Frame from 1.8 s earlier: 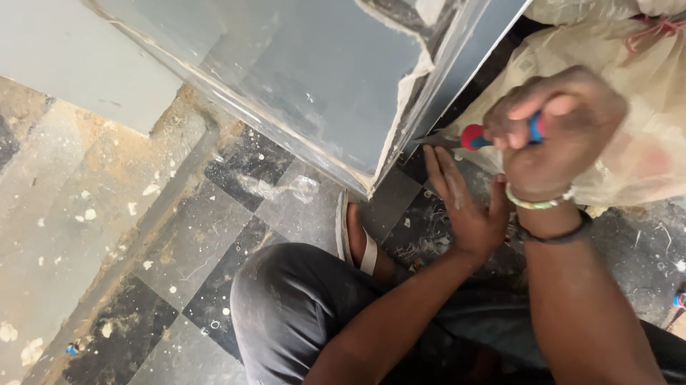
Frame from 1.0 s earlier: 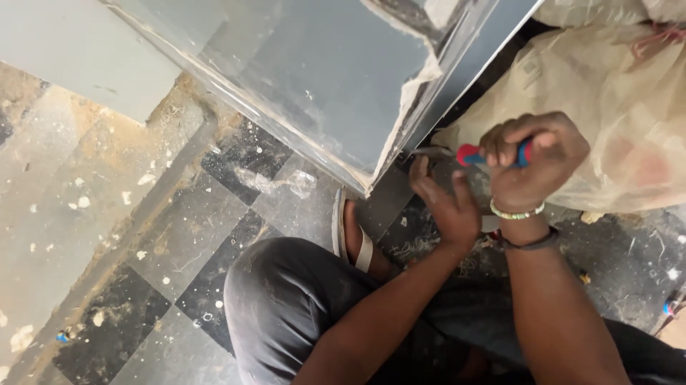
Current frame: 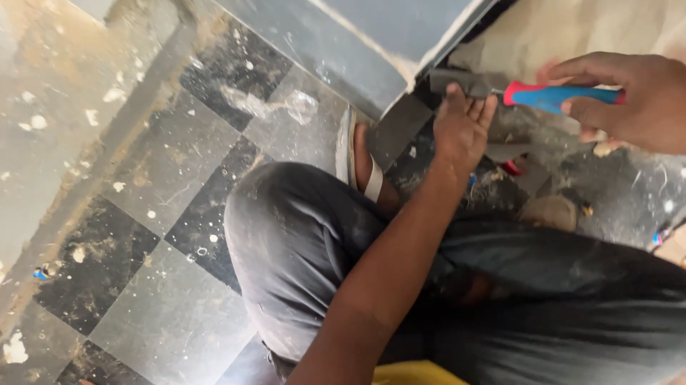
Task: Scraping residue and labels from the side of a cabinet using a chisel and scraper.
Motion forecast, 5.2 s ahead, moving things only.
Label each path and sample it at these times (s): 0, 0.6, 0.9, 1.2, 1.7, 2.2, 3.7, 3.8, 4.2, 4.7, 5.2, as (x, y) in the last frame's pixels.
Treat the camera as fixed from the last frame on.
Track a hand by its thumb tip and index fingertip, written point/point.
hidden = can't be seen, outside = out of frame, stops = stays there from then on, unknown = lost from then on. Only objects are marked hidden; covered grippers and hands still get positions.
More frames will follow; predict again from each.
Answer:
chisel with blue and red handle: (519, 93) (532, 87) (519, 83) (502, 87) (512, 80) (508, 79) (485, 81) (482, 83) (482, 75) (491, 77) (484, 80)
left hand: (452, 90)/(466, 89) (468, 84)/(477, 86) (462, 83)/(472, 84) (453, 87)/(465, 86) (456, 83)/(467, 82) (455, 81)/(467, 79) (447, 85)/(460, 88) (447, 85)/(459, 87) (444, 83)/(455, 84) (448, 82)/(458, 80) (447, 87)/(458, 86)
right hand: (572, 103)/(556, 75) (562, 105)/(547, 80) (553, 99)/(537, 75) (539, 97)/(533, 72) (543, 92)/(529, 66) (533, 94)/(526, 72) (523, 88)/(517, 70) (524, 87)/(517, 72) (520, 82)/(514, 64) (528, 84)/(528, 66) (526, 81)/(540, 72)

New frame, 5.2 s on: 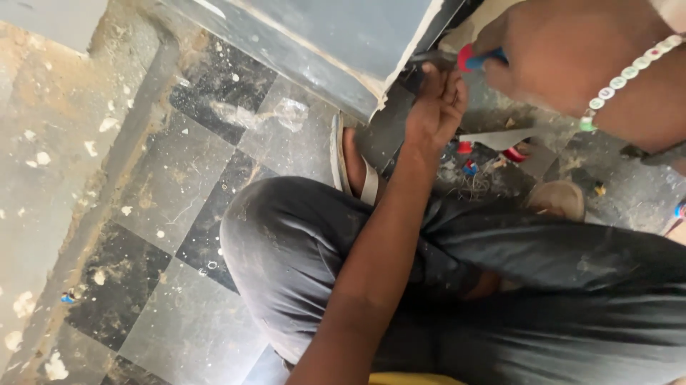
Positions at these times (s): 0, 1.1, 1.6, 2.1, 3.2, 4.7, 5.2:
chisel with blue and red handle: (464, 58) (473, 53) (478, 44) (469, 51) (454, 69) (455, 69) (447, 70)
right hand: (504, 60)/(522, 46) (502, 60)/(503, 40) (483, 62)/(503, 37) (491, 64)/(504, 38) (486, 82)/(489, 63) (478, 79)/(494, 55) (476, 82)/(477, 56)

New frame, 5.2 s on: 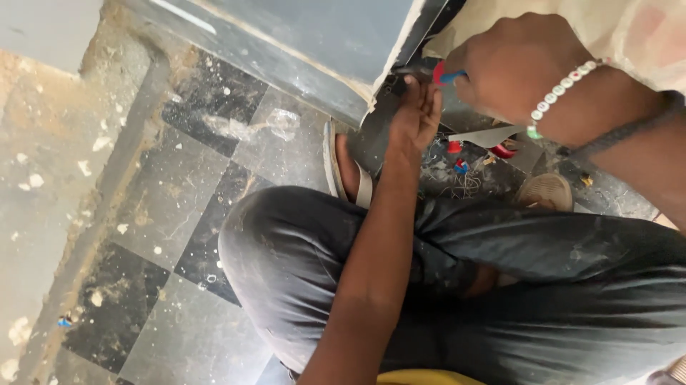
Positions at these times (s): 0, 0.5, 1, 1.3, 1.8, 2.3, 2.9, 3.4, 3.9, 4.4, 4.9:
chisel with blue and red handle: (437, 73) (432, 70) (439, 66) (439, 67) (438, 67) (436, 68) (429, 75) (426, 77) (425, 72) (426, 72) (426, 81)
right hand: (464, 82)/(464, 57) (453, 78)/(465, 58) (458, 70)/(466, 50) (452, 72)/(459, 50) (458, 70)/(457, 48) (462, 74)/(469, 52) (452, 82)/(454, 64) (451, 84)/(450, 70) (442, 76)/(451, 59) (447, 75)/(449, 61) (459, 84)/(458, 78)

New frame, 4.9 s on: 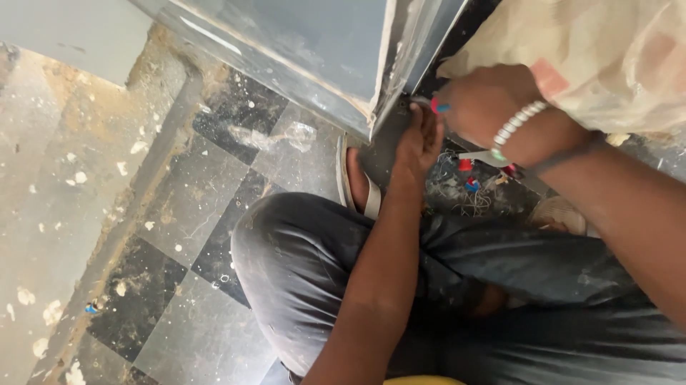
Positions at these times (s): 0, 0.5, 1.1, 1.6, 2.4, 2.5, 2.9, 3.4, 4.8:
chisel with blue and red handle: (434, 105) (554, 158) (557, 141) (561, 147) (549, 140) (545, 138) (552, 117) (477, 83) (442, 81)
left hand: (412, 105)/(429, 109) (426, 111)/(385, 101) (419, 121)/(378, 100) (405, 121)/(386, 113) (447, 103)/(387, 87) (455, 106)/(387, 87) (445, 110)/(393, 93) (420, 88)/(438, 89) (412, 89)/(427, 84)
right hand: (460, 109)/(461, 103) (572, 165)/(569, 149) (587, 163)/(588, 142) (593, 171)/(596, 145) (580, 162)/(583, 140) (575, 162)/(578, 140) (590, 142)/(585, 124) (501, 99)/(500, 77) (464, 81)/(474, 66)

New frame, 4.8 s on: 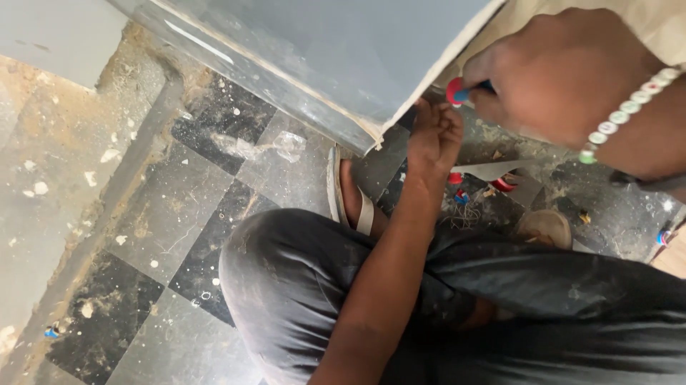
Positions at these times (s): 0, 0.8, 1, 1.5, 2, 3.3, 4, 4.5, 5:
chisel with blue and red handle: (456, 91) (468, 74) (467, 74) (472, 82) (454, 90) (457, 87) (454, 89) (465, 85) (460, 88)
left hand: (418, 97)/(433, 92) (425, 88)/(441, 88) (419, 88)/(436, 86) (431, 92)/(442, 84) (421, 101)/(431, 96) (425, 95)/(438, 89) (421, 101)/(431, 96) (437, 98)/(439, 87) (432, 100)/(437, 93)
right hand: (491, 93)/(499, 78) (496, 83)/(496, 69) (495, 75)/(497, 56) (500, 90)/(500, 74) (490, 98)/(498, 80) (485, 96)/(511, 75) (480, 97)/(487, 76) (490, 85)/(503, 71) (476, 88)/(490, 57)

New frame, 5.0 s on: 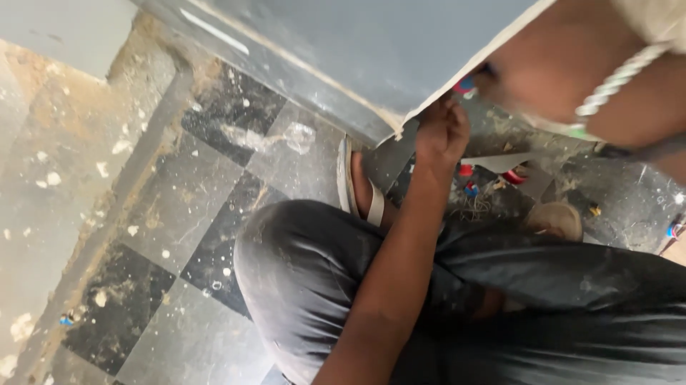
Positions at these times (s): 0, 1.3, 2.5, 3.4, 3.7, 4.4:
left hand: (433, 97)/(438, 89) (443, 111)/(437, 90) (452, 103)/(453, 98) (444, 101)/(448, 95) stops
right hand: (482, 86)/(496, 54) (476, 85)/(482, 53) (480, 97)/(480, 78) (466, 93)/(466, 66) (522, 60)/(518, 46) (462, 80)/(459, 50)

